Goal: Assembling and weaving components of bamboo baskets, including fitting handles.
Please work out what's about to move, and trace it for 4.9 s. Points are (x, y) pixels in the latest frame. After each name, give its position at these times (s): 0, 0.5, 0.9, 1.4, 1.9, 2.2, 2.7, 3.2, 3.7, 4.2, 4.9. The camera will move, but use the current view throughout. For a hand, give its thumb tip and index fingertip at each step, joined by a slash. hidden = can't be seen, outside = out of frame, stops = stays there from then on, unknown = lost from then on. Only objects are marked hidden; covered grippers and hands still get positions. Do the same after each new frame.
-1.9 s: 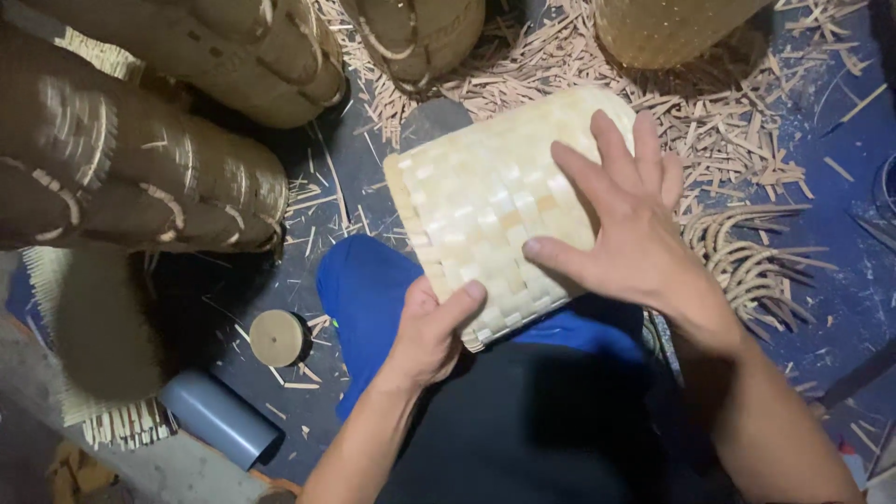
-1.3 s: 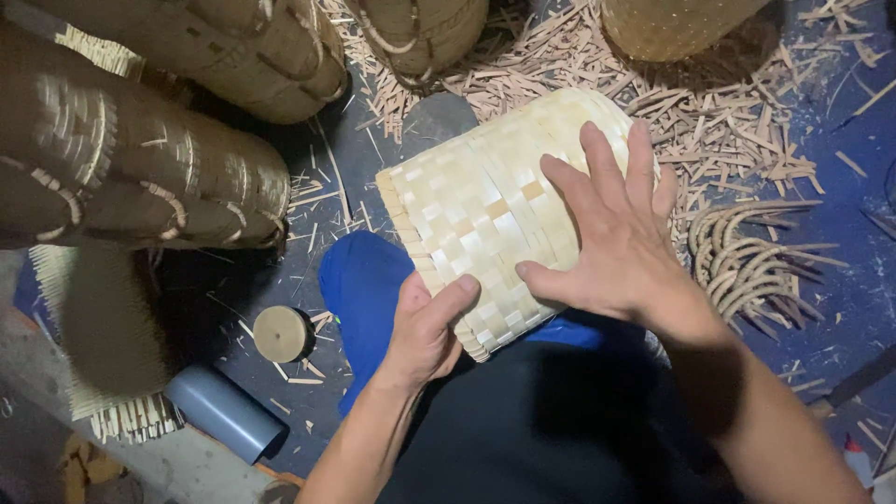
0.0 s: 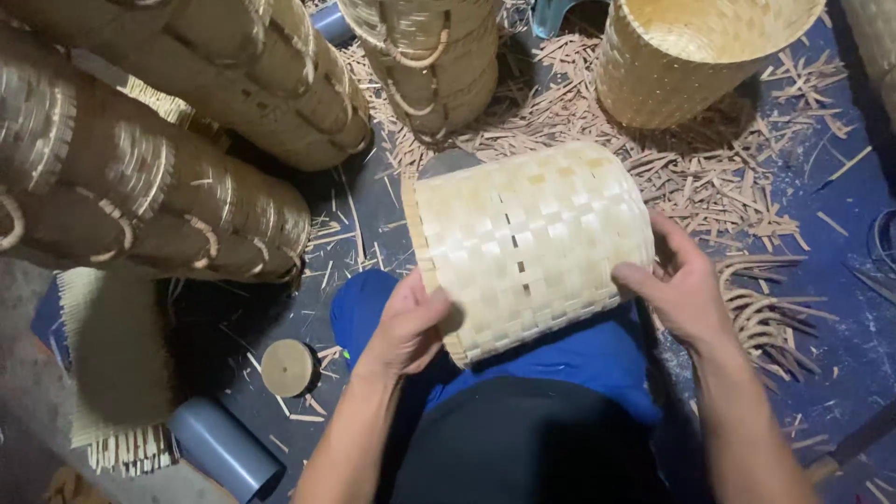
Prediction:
woven bamboo basket: (529, 252) (514, 247) (509, 250) (518, 254) (529, 256) (519, 268) (515, 259) (520, 277) (516, 262) (506, 259) (503, 252)
left hand: (443, 300)/(474, 251) (476, 305)/(491, 259) (479, 318)/(496, 267) (436, 279)/(485, 254) (462, 282)/(504, 256) (426, 263)/(473, 241) (469, 308)/(487, 265) (420, 290)/(477, 261) (474, 316)/(501, 268) (443, 281)/(481, 255) (471, 314)/(485, 268)
right hand: (621, 266)/(640, 211) (546, 299)/(583, 204) (537, 303)/(566, 212) (546, 309)/(582, 237) (562, 285)/(599, 218) (555, 273)/(585, 199) (518, 322)/(583, 206) (592, 269)/(628, 194) (535, 299)/(585, 203) (536, 312)/(575, 208) (519, 309)/(568, 199)

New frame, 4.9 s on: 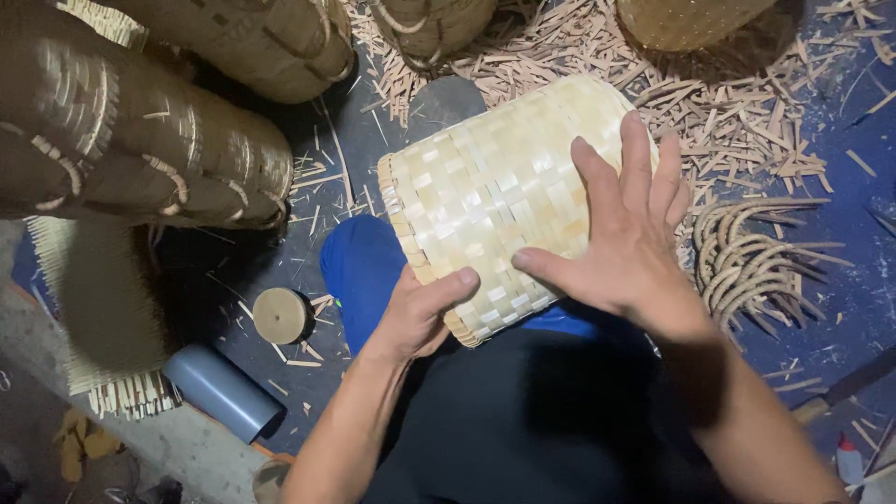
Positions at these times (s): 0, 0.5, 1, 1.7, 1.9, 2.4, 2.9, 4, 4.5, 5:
woven bamboo basket: (507, 206) (490, 198) (547, 197) (497, 208) (510, 188) (528, 190) (542, 184) (429, 200) (457, 212) (453, 215)
left hand: (471, 276)/(485, 224) (444, 257)/(455, 212) (412, 233)/(436, 192) (383, 221)/(391, 197) (391, 218)/(385, 191) (400, 200)/(406, 190) (415, 199)/(423, 176) (354, 172)/(350, 146) (383, 183)/(380, 153) (376, 182)/(370, 151)
right hand: (522, 269)/(582, 145) (545, 250)/(601, 129) (730, 196)/(664, 167) (587, 187)/(592, 135) (608, 170)/(609, 130) (669, 170)/(637, 146) (694, 173)/(650, 155) (779, 319)/(784, 326) (740, 298)/(750, 311) (739, 299)/(742, 308)

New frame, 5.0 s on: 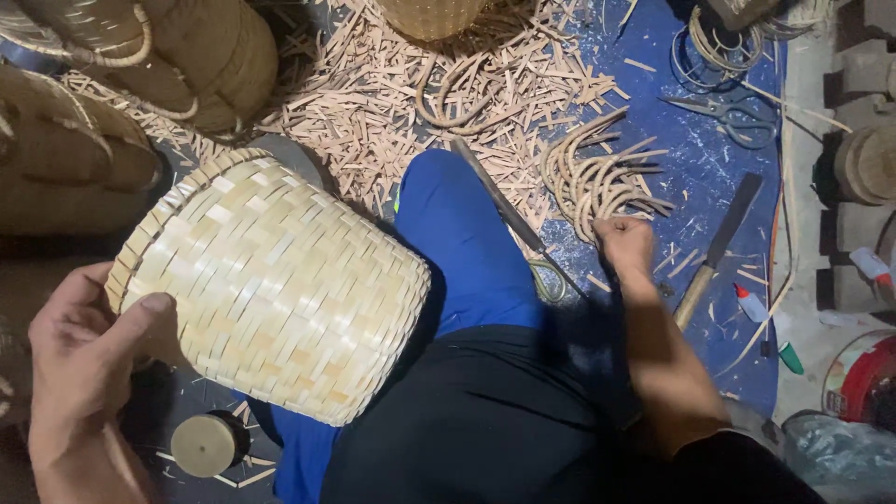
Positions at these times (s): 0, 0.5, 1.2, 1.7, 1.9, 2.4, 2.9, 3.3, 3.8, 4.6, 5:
woven bamboo basket: (273, 287) (272, 290) (275, 300) (282, 312) (281, 352) (262, 378) (251, 377) (252, 367) (258, 347) (261, 353) (258, 356)
U-shaped rattan handle: hidden (662, 177) (618, 129) (578, 84) (504, 84) (202, 224) (184, 222) (191, 217) (173, 127) (168, 137) (165, 160)
left hand: (158, 301)/(142, 272) (158, 305)/(141, 273) (161, 314)/(142, 283) (170, 287)/(168, 256) (191, 310)/(188, 265) (178, 335)/(172, 270) (162, 341)/(152, 270) (186, 339)/(152, 262) (278, 376)/(234, 360) (277, 363)/(225, 360) (282, 369)/(223, 370)
right hand: (598, 222)/(606, 227) (617, 215)/(625, 221) (544, 142)/(549, 145) (575, 90)/(574, 61) (485, 76)/(465, 46) (237, 223)/(188, 216) (187, 232)/(171, 228) (197, 229)/(172, 219) (185, 131)/(187, 130) (166, 135)/(171, 137) (164, 166)/(163, 153)

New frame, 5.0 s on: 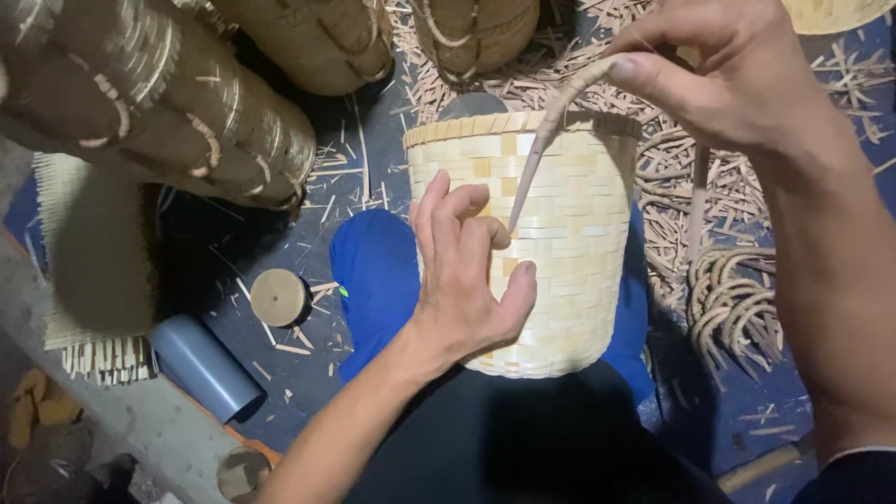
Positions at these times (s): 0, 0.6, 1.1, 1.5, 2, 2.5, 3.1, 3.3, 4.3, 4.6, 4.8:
woven bamboo basket: (524, 246) (529, 242) (528, 243) (528, 251) (539, 267) (540, 251) (539, 251) (539, 251) (527, 255) (515, 255) (520, 253)
U-shaped rattan handle: (616, 64) (592, 91) (585, 97) (570, 145) (510, 138) (531, 139) (527, 139) (529, 146) (532, 119) (523, 129) (518, 121)
left hand: (524, 269)/(498, 238) (520, 274)/(490, 237) (527, 302)/(508, 283) (543, 312)/(505, 285) (501, 152)/(475, 88) (494, 134)/(500, 122) (491, 134)/(498, 121) (501, 139)/(513, 125) (486, 111)/(499, 120) (490, 119)/(503, 120) (480, 106)/(521, 121)
right hand: (616, 67)/(615, 59) (584, 108)/(582, 91) (576, 108)/(558, 87) (557, 150)/(542, 144) (494, 162)/(485, 141) (567, 232)/(568, 204) (556, 227)/(572, 194) (556, 239)/(576, 199) (551, 157)/(597, 137) (543, 167)/(576, 158) (538, 150)/(559, 150)

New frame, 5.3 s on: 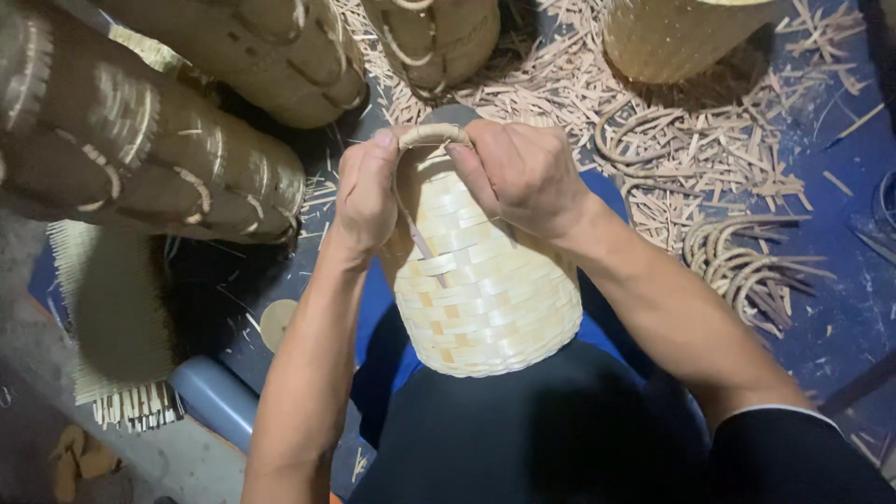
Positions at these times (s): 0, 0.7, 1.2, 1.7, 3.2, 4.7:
woven bamboo basket: (480, 252) (500, 259) (501, 240) (487, 255) (556, 244) (553, 227)
U-shaped rattan handle: (434, 133) (467, 148) (478, 156) (492, 145) (458, 272) (438, 241)
left hand: (386, 134)/(444, 131) (431, 139)/(465, 144) (454, 137)/(471, 134) (457, 137)/(459, 113) (493, 270)/(467, 256) (503, 310)/(478, 288)
right hand: (455, 147)/(471, 141) (472, 164)/(511, 172) (486, 174)/(520, 194) (526, 131)/(538, 139) (619, 192)/(591, 153) (609, 123)/(577, 126)

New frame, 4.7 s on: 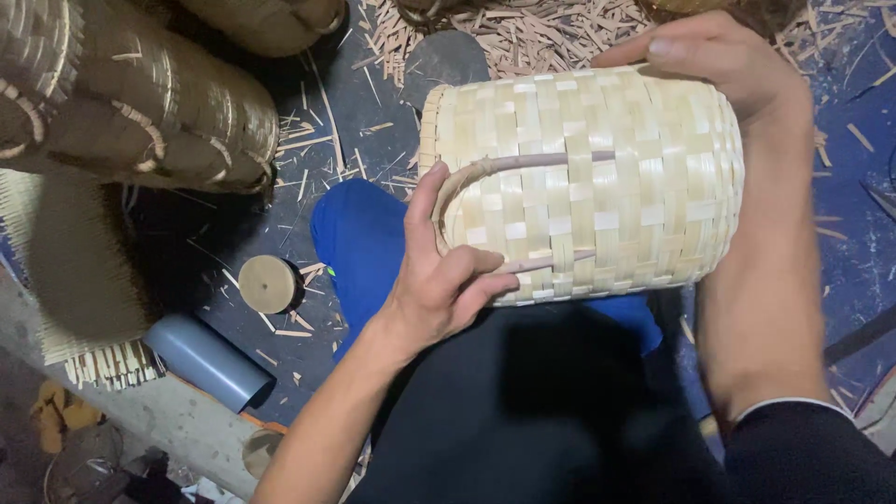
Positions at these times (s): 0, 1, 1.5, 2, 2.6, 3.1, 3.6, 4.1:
woven bamboo basket: (577, 189) (562, 167) (493, 197) (402, 198) (428, 133) (494, 164) (506, 184) (531, 183)
U-shaped rattan handle: (445, 203) (433, 229) (472, 314) hidden hidden hidden hidden hidden
U-shaped rattan handle: (644, 137) (644, 137) (644, 137) (674, 132) (719, 123) (683, 72) (694, 112) (682, 127)
left hand: (517, 283)/(491, 259) (437, 256)/(429, 187) (331, 205)/(354, 174) (270, 159)/(255, 113) (250, 132)/(263, 60) (334, 150)/(340, 94) (384, 163)/(382, 125) (403, 137)/(405, 134)
right hand: (652, 62)/(609, 66) (639, 50)/(593, 43) (654, 111)/(626, 78) (689, 143)/(685, 141) (691, 166)/(705, 162) (632, 156)/(620, 101) (634, 206)/(641, 129) (642, 227)/(655, 144)

